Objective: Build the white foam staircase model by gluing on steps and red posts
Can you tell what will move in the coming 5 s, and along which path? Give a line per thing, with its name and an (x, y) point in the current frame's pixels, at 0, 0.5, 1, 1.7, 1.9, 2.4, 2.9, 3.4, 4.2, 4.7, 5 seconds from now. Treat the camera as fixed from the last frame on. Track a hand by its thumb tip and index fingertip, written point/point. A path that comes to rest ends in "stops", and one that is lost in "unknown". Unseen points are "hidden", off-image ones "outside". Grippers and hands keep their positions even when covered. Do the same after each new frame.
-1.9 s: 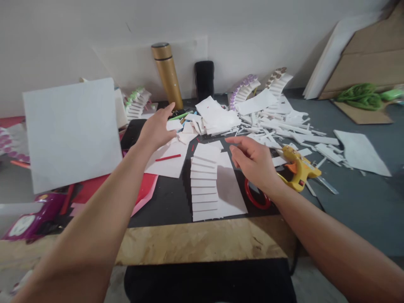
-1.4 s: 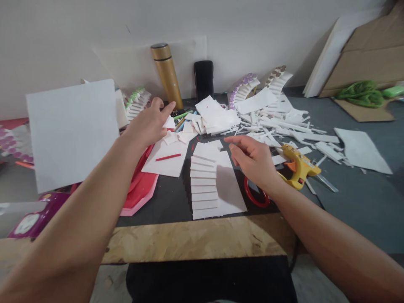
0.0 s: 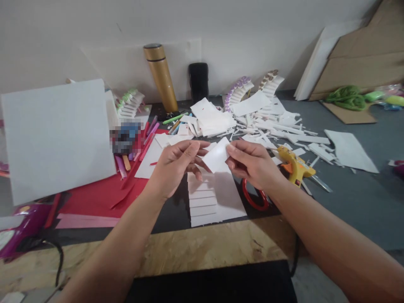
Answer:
small white foam rectangle: (217, 156) (214, 158) (205, 153) (182, 146) (179, 145) (176, 136) (184, 144) (192, 151) (192, 153) (189, 148) (186, 147)
yellow hot glue gun: (297, 167) (297, 167) (297, 167) (292, 162) (297, 159) (319, 142) (234, 131) (235, 141) (232, 142) (229, 146) (228, 147)
left hand: (201, 143)/(210, 147) (208, 154)/(216, 158) (200, 148)/(207, 140) (169, 136)/(192, 136) (166, 134)/(186, 131) (165, 132)/(177, 125) (178, 142)/(188, 139) (186, 149)/(197, 145) (187, 150)/(197, 146) (185, 150)/(193, 142) (182, 150)/(188, 140)
right hand: (227, 147)/(231, 159) (226, 152)/(227, 160) (225, 163)/(212, 158) (279, 164)/(303, 178) unknown

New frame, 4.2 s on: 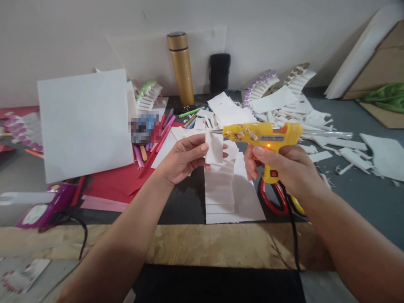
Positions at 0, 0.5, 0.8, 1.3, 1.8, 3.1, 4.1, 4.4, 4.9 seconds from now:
small white foam rectangle: (214, 147) (211, 142) (208, 141) (204, 136) (201, 133) (213, 147) (209, 141) (207, 140) (203, 136)
yellow hot glue gun: (267, 138) (262, 142) (260, 143) (257, 146) (253, 148) (268, 138) (263, 141) (261, 143) (258, 145)
left hand: (211, 144)/(219, 140) (209, 144)/(215, 136) (205, 143)/(209, 134) (201, 140)/(204, 131) (199, 134)/(203, 126) (210, 149)/(216, 143) (205, 145)/(210, 135) (204, 144)/(205, 134) (200, 139)/(205, 131)
right hand: (253, 148)/(254, 169) (249, 153)/(255, 177) (247, 156)/(257, 179) (243, 159)/(255, 181) (242, 162)/(257, 186) (254, 150)/(263, 172) (250, 154)/(264, 177) (248, 156)/(261, 179) (245, 159)/(260, 182)

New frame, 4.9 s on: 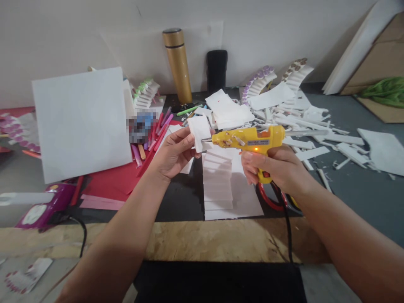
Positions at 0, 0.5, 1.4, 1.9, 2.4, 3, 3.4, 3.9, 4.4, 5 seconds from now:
small white foam rectangle: (199, 133) (197, 131) (192, 127) (187, 124) (193, 127) (213, 141) (223, 134) (228, 136) (226, 142) (225, 143)
yellow hot glue gun: (254, 141) (252, 142) (246, 146) (305, 123) (309, 133) (314, 146) (319, 156) stops
left hand: (197, 136)/(202, 128) (195, 133)/(199, 124) (193, 129)/(193, 121) (185, 123)/(185, 121) (188, 126)/(195, 122) (216, 153)/(219, 130) (221, 158)/(226, 135) (206, 131)/(211, 136) (213, 135)/(212, 150) (214, 137)/(212, 153)
right hand: (241, 155)/(257, 177) (239, 157)/(256, 179) (237, 159)/(256, 182) (310, 108)/(298, 138) unknown

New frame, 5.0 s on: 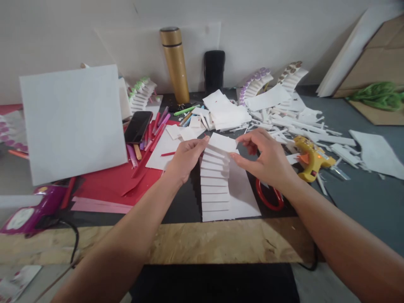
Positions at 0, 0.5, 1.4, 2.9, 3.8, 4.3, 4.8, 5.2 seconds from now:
right hand: (234, 155)/(238, 146) (233, 155)/(238, 146) (236, 147)/(241, 146) (230, 148)/(240, 153) stops

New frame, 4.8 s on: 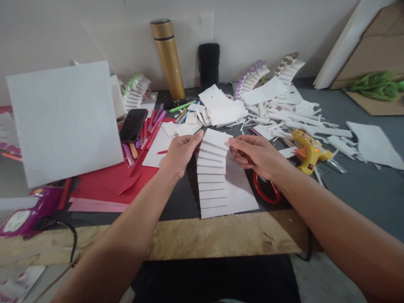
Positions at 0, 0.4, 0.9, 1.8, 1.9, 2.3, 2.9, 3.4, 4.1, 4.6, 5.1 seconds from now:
small white foam rectangle: (217, 139) (218, 139) (231, 140) (291, 165) hidden (311, 222) (284, 253) (251, 207) (223, 209) (227, 195) (227, 195)
white foam staircase model: (220, 178) (220, 178) (224, 179) (221, 196) (224, 194) (233, 189) (231, 203) (223, 184) (217, 173) (215, 170) (215, 170)
thin red stick: (164, 152) (164, 152) (164, 152) (164, 152) (164, 152) (164, 152) (164, 152) (164, 152) (164, 152) (174, 147) (161, 154)
left hand: (205, 132)/(201, 148) (208, 135)/(205, 147) (229, 161)/(196, 128) (210, 182)/(202, 127) (206, 182)/(209, 124) (211, 181)/(250, 131) (214, 190)/(268, 172) (210, 174)/(242, 148) (205, 196)/(197, 157) (165, 147)/(169, 144) (163, 165)/(162, 163)
right hand: (226, 141)/(235, 151) (224, 143)/(236, 150) (240, 125)/(239, 140) (259, 115)/(252, 135) (257, 116)/(250, 136) (235, 144)/(235, 150) (241, 169)/(233, 164) (235, 160)/(235, 158) (235, 165)/(231, 159) (238, 163)/(230, 155) (234, 161)/(230, 156)

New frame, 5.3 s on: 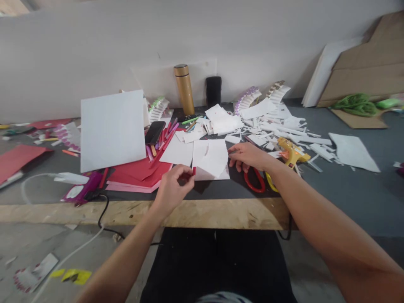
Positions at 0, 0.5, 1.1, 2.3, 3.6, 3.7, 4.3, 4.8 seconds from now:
thin red stick: (194, 172) (202, 172) (205, 172) (202, 178) (202, 169) stops
left hand: (193, 175)/(192, 175) (202, 177)/(202, 177) (203, 177)/(203, 177) (204, 176)/(205, 176) (201, 172)/(203, 172) stops
right hand: (227, 159)/(226, 155) (228, 158)/(226, 155) (229, 158)/(226, 155) (232, 144)/(229, 145) (231, 147)/(230, 149) stops

